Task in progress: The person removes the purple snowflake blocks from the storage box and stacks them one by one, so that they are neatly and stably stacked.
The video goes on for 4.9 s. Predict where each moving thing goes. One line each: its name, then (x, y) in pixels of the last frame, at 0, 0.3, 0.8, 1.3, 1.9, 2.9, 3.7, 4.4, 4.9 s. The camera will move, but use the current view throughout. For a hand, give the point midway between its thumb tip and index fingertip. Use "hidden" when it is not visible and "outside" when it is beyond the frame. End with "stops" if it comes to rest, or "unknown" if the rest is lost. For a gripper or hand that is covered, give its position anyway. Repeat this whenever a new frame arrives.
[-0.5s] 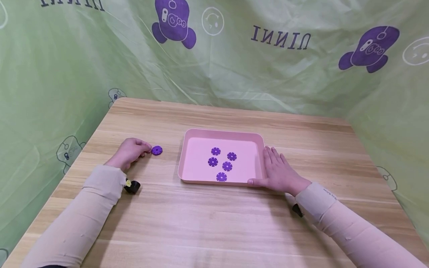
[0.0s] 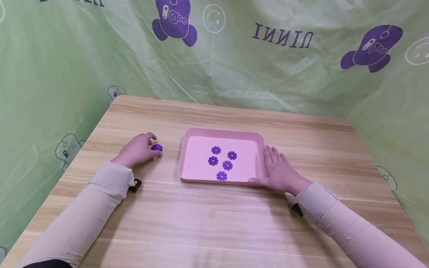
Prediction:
purple snowflake block: (213, 161) (213, 161) (213, 161) (213, 161) (213, 161) (213, 161) (207, 152) (184, 140) (166, 137)
left hand: (157, 146) (159, 147) (159, 149) (160, 147) (183, 134) (212, 161) (204, 150) (180, 138) (161, 135)

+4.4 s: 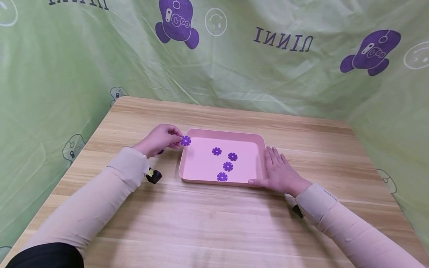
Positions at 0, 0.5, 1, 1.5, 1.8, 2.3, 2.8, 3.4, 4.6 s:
purple snowflake block: (186, 141) (167, 137) (158, 139) (155, 145) (155, 146) (157, 147) stops
left hand: (182, 139) (162, 136) (152, 137) (149, 143) (149, 144) (151, 145) (151, 145) (151, 146) (208, 138)

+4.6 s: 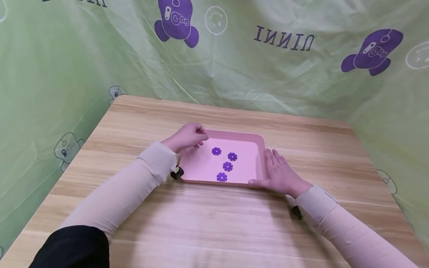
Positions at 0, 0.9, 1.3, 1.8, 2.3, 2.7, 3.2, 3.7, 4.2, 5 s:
purple snowflake block: (216, 151) (216, 151) (217, 148) (205, 135) (188, 135) (170, 136) (158, 138) (155, 143) (155, 146) (155, 147)
left hand: (207, 138) (217, 154) (214, 150) (202, 135) (184, 135) (166, 134) (153, 138) (149, 143) stops

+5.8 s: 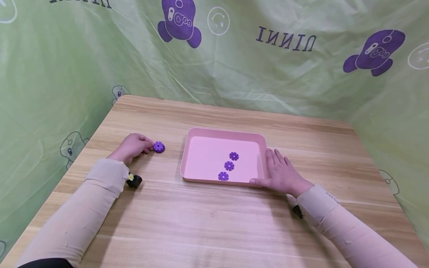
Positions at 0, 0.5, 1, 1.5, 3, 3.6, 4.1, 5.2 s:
left hand: (152, 145) (152, 145) (161, 147) (163, 147) (163, 148) (164, 148) (164, 148) (165, 138)

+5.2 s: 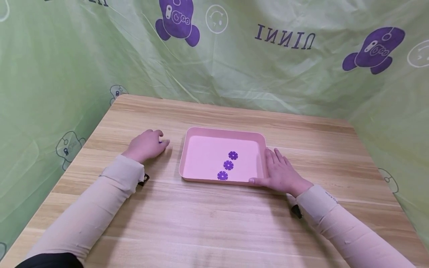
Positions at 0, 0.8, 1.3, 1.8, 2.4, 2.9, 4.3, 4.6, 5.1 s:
purple snowflake block: (233, 156) (233, 156) (233, 156) (233, 156) (233, 156) hidden (211, 139) (201, 135) (182, 127)
left hand: (164, 138) (185, 126) (219, 131) (234, 143) (233, 156) (232, 156) (209, 137) (198, 132) (176, 126)

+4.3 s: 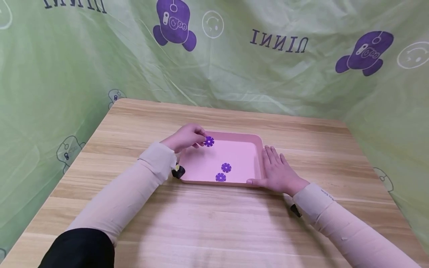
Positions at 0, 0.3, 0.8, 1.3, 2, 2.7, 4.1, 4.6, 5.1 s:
purple snowflake block: (209, 141) (199, 137) (180, 130) (163, 133) (156, 145) (156, 147) stops
left hand: (206, 140) (196, 135) (174, 129) (157, 132) (149, 145) (150, 146) (168, 136) (209, 142) (226, 156)

